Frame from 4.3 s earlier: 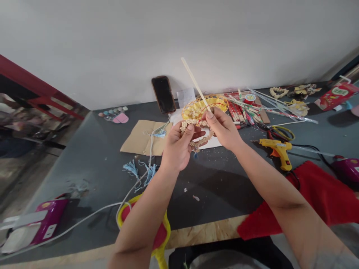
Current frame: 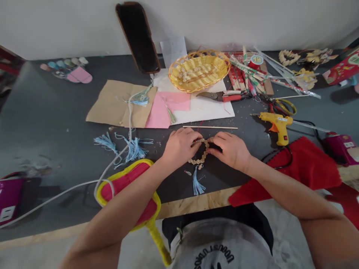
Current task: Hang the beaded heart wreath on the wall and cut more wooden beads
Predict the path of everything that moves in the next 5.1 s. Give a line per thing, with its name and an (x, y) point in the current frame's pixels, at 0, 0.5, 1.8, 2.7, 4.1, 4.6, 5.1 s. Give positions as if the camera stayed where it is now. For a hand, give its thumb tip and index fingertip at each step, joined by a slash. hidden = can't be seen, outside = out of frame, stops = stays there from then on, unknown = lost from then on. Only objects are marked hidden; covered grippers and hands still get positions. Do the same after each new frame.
yellow hot glue gun: (279, 123) (279, 123) (243, 136) (232, 136) (261, 123) stops
right hand: (207, 150)/(210, 144) (220, 144)/(219, 136) (248, 143)/(242, 144) (235, 144)/(232, 144) (273, 126)/(274, 126) (211, 150)/(211, 146) (210, 150)/(209, 146)

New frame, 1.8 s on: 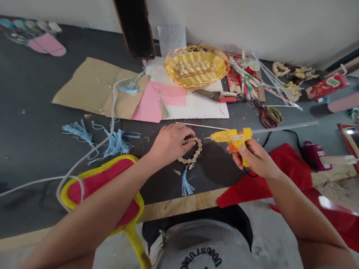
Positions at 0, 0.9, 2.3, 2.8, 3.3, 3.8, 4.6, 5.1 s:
yellow hot glue gun: (236, 139) (226, 138) (252, 127) stops
left hand: (193, 141)/(193, 137) (192, 139)/(191, 139) (191, 140)/(192, 139) (192, 140)/(193, 139) (192, 140)/(193, 140) (190, 143)/(194, 128) (190, 134)/(186, 138) (186, 130)/(182, 132)
right hand: (241, 146)/(235, 147) (228, 146)/(224, 146) (262, 132)/(263, 132) (202, 151)/(203, 146) (201, 150)/(201, 147) (200, 152)/(201, 145) (213, 141)/(207, 138) (208, 124)/(205, 123)

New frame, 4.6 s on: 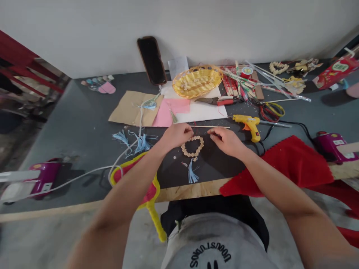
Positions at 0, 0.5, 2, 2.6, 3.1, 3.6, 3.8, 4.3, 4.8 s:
beaded heart wreath with blue tassel: (192, 146) (192, 146) outside (183, 17) (185, 16) (188, 26) (189, 27) (185, 25) (181, 16)
thin wooden stick: (209, 126) (202, 124) outside outside outside (190, 1) (195, 3) (201, 7) outside
left hand: (193, 132)/(191, 136) (189, 129)/(187, 132) (167, 66)/(169, 72) (172, 72)/(171, 68) unknown
right hand: (212, 136)/(208, 135) (208, 123)/(207, 123) outside outside outside/(199, 3) (204, 6)/(201, 9) (210, 12)/(207, 12) (216, 16)/(214, 16) outside

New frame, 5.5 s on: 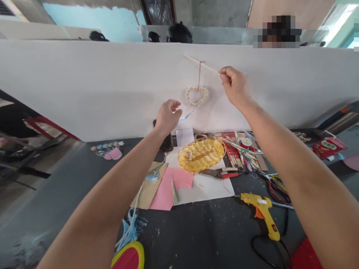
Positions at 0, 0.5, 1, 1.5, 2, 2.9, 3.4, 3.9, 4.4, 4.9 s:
beaded heart wreath with blue tassel: (197, 96) (205, 102) (203, 114) (207, 119) (207, 130) (207, 150) (203, 160) (203, 152) (202, 132) (206, 118)
thin wooden stick: (203, 64) (203, 75) (198, 76) (200, 87) (196, 99) (195, 111) (212, 131) (204, 117) (204, 104) (207, 90)
left hand: (180, 110)/(180, 105) (184, 66)/(182, 43) (191, 64)/(184, 44) (179, 75)/(175, 50) (200, 119)/(203, 113) (213, 123)/(212, 126) (208, 133)/(208, 138) (185, 151)/(184, 143) (174, 174)/(174, 166) (183, 176)/(182, 165)
right hand: (223, 76)/(219, 74) (218, 90)/(216, 93) (206, 90)/(203, 100) (212, 97)/(209, 102) (210, 107)/(207, 114) (218, 123)/(218, 128) (230, 140)/(227, 138) (226, 130)/(224, 128) (223, 115)/(220, 115) (224, 101)/(221, 101)

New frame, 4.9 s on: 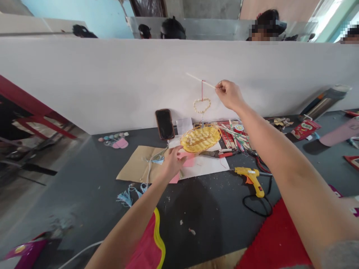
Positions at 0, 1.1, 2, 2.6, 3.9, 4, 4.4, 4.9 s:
beaded heart wreath with blue tassel: (202, 105) (200, 113) (197, 98) (201, 116) (204, 83) (207, 75) (203, 74) (203, 75)
thin wooden stick: (203, 81) (201, 96) (199, 75) (201, 100) (204, 50) (204, 39) (201, 39) (198, 39)
left hand: (184, 157)/(183, 148) (181, 159)/(182, 153) (194, 104)/(194, 101) (198, 121)/(196, 119) (193, 89)/(189, 78) (192, 92)/(189, 80) (186, 103)/(187, 94) (182, 112)/(184, 105)
right hand: (217, 90)/(215, 90) (213, 101)/(211, 102) (211, 80)/(211, 84) (214, 104)/(212, 105) (221, 62)/(219, 63) (221, 53)/(219, 54) (218, 42)/(214, 44) (214, 45)/(213, 38)

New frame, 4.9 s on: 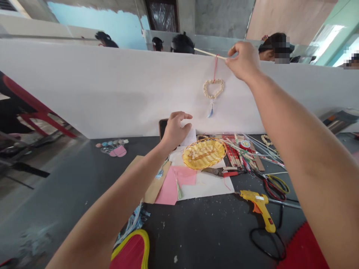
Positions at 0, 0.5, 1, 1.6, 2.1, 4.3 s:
left hand: (189, 125)/(192, 118) (187, 127)/(191, 120) (186, 130)/(190, 123) (186, 132)/(189, 127) (186, 131)/(186, 124) (204, 101)/(201, 97)
right hand: (228, 61)/(228, 55) (227, 56)/(225, 57) (226, 61)/(227, 53) (223, 67)/(231, 54) (240, 93)/(241, 88) (223, 96)/(222, 98)

